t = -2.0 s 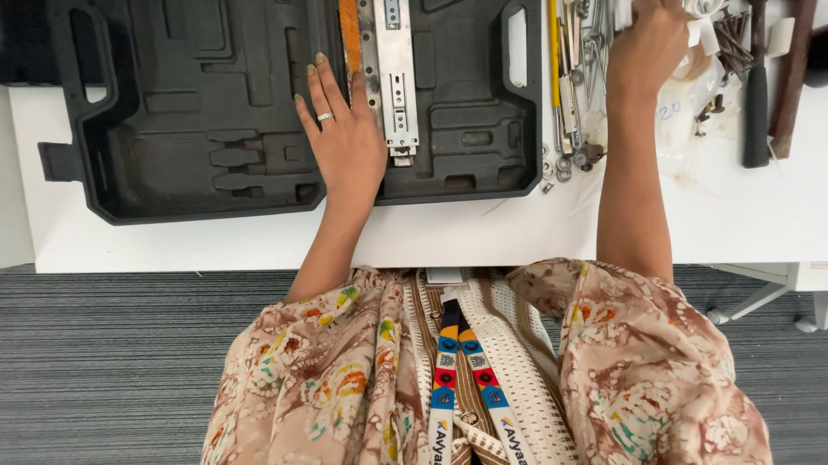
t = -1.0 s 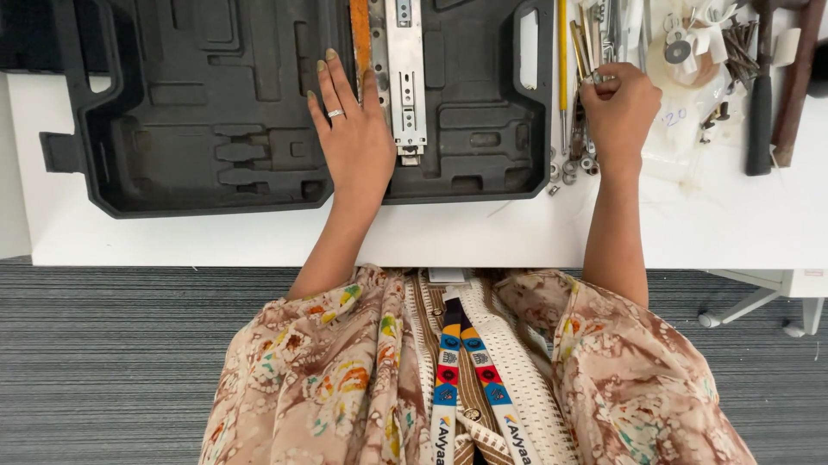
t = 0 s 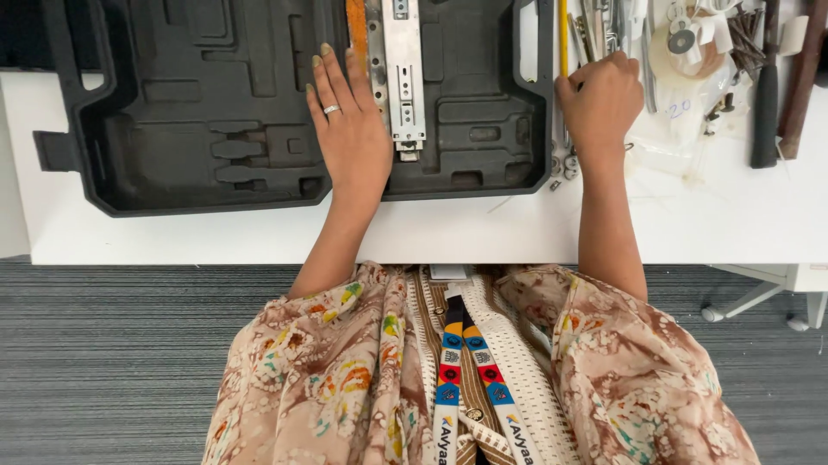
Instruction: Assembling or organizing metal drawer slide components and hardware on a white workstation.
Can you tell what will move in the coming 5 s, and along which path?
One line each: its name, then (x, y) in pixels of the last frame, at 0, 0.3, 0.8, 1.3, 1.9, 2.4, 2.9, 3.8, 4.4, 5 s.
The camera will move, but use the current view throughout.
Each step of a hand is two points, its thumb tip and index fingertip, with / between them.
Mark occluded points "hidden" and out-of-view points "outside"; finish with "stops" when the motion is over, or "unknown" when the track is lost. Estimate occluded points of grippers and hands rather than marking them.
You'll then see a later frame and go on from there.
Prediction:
yellow-handled slim tool: (564, 49) (579, 35) (611, 32) (430, 59) (373, 78) (369, 77) (365, 80) (362, 70) (363, 62) (362, 62)
left hand: (366, 107)/(350, 53) (344, 92)/(302, 51) (319, 90)/(287, 56) (331, 92)/(302, 58) (333, 93)/(307, 58) (335, 92)/(310, 56) (336, 91)/(314, 56) (361, 88)/(331, 52) (376, 88)/(335, 34) (374, 88)/(330, 29)
right hand: (566, 86)/(576, 83) (584, 75)/(591, 79) (617, 51)/(608, 80) (429, 76)/(419, 76) (374, 105)/(366, 77) (369, 105)/(366, 78) (367, 96)/(369, 76) (389, 127)/(382, 88) (393, 151)/(394, 123) (396, 168)/(397, 139)

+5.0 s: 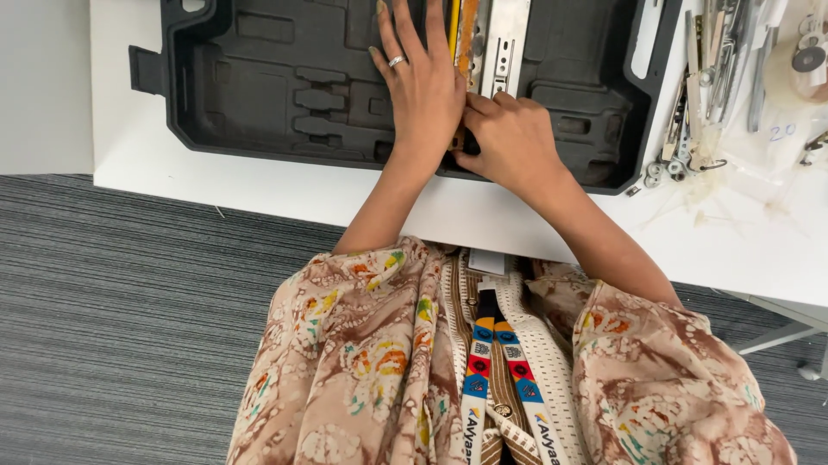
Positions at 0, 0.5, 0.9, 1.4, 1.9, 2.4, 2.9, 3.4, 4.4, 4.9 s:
yellow-handled slim tool: (454, 35) (453, 36) (454, 34) (455, 32) (456, 16) (456, 13) (458, 9) outside stops
left hand: (454, 66)/outside (448, 64)/outside (447, 63)/outside (446, 62)/outside (443, 65)/(446, 31) (442, 64)/(448, 25) (440, 58)/(449, 16) (426, 41)/outside (451, 72)/(440, 28) (451, 73)/(439, 32)
right hand: (463, 152)/(470, 122) (464, 150)/(475, 132) (462, 151)/(474, 122) (459, 156)/(474, 128) (480, 142)/(494, 98) (492, 135)/(502, 103) (494, 133)/(501, 110) (684, 78)/(685, 71) (681, 84)/(690, 78) (685, 74)/(698, 60)

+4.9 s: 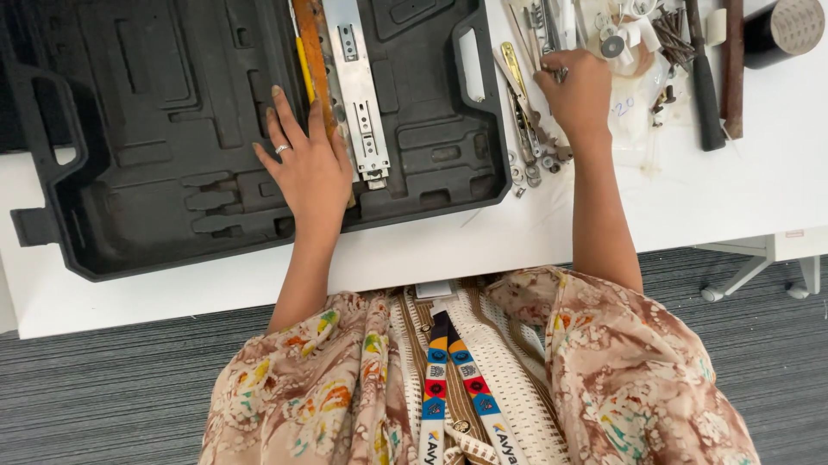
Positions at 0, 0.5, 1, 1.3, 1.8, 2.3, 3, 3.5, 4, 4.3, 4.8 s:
silver groove-joint pliers: (563, 13) (563, 13) (563, 13) (563, 13) (568, 6) (568, 9) outside outside outside (559, 6) (392, 40)
left hand: (335, 134)/(312, 104) (339, 135)/(313, 102) (337, 132)/(312, 103) (338, 136)/(311, 102) (337, 132)/(311, 102) (338, 132)/(310, 102) (337, 133)/(311, 101) (335, 135)/(307, 104) (342, 124)/(288, 92) (362, 106)/(309, 48) (403, 115)/(400, 73)
right hand: (539, 76)/(545, 63) (553, 79)/(546, 71) (560, 75)/(571, 57) (556, 76)/(568, 55) (576, 62)/(587, 37) (573, 55)/(591, 30) (576, 37)/(591, 23) (603, 26)/(613, 13) (637, 45)/(646, 29) (573, 97)/(589, 82) (442, 96)/(454, 100)

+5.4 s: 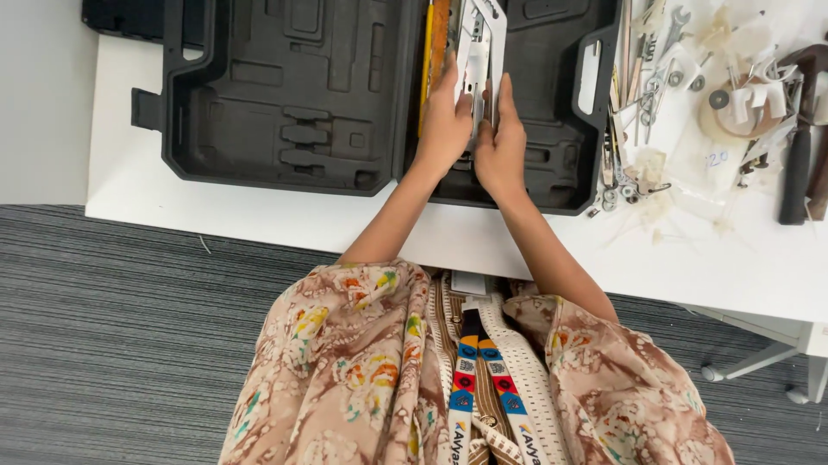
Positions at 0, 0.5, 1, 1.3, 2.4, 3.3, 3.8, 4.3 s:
left hand: (465, 93)/(454, 49) (470, 85)/(450, 32) (475, 82)/(461, 29) (474, 80)/(461, 28) (458, 83)/(467, 27) (467, 66)/(467, 28) (470, 74)/(458, 21) (489, 82)/(484, 38)
right hand: (489, 123)/(507, 72) (493, 103)/(504, 56) (493, 102)/(510, 55) (490, 99)/(508, 52) (486, 99)/(507, 50) (489, 85)/(515, 36) (499, 79)/(511, 44) (468, 99)/(525, 27)

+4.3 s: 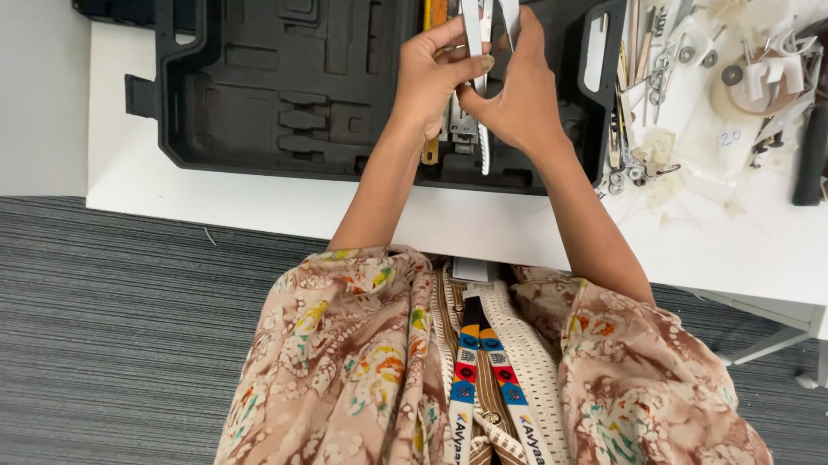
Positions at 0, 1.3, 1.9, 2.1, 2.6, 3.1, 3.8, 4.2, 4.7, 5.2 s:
silver groove-joint pliers: (489, 28) (480, 61) (482, 72) (480, 70) (475, 72) (476, 66) (474, 58) stops
left hand: (487, 66)/(481, 18) (502, 49)/(479, 18) (465, 47)/(476, 55) (469, 59)/(463, 79) (464, 60)/(454, 46) (463, 49)/(456, 40) (457, 30)/(445, 30) (454, 23)/(448, 31) (446, 39)/(444, 28) (457, 22)/(449, 23)
right hand: (466, 85)/(525, 3) (524, 40)/outside (503, 37)/(503, 3) (497, 40)/(492, 9) (494, 54)/(496, 16) (493, 54)/(494, 11) (483, 58)/(488, 19) (489, 55)/(495, 10) (493, 45)/(498, 28) (492, 44)/(496, 55)

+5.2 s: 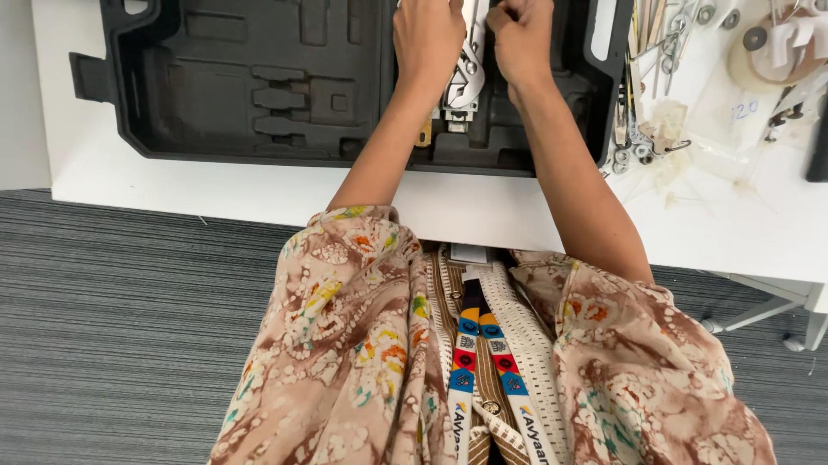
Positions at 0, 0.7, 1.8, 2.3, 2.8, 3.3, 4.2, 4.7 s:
silver groove-joint pliers: (474, 23) (475, 23) (478, 21) (498, 21) (551, 23) (464, 9) (457, 3) outside
right hand: (492, 15)/(496, 26) (495, 16)/(504, 21) outside (469, 32)/outside (560, 57)/(546, 0) (501, 1)/outside (420, 14)/outside outside

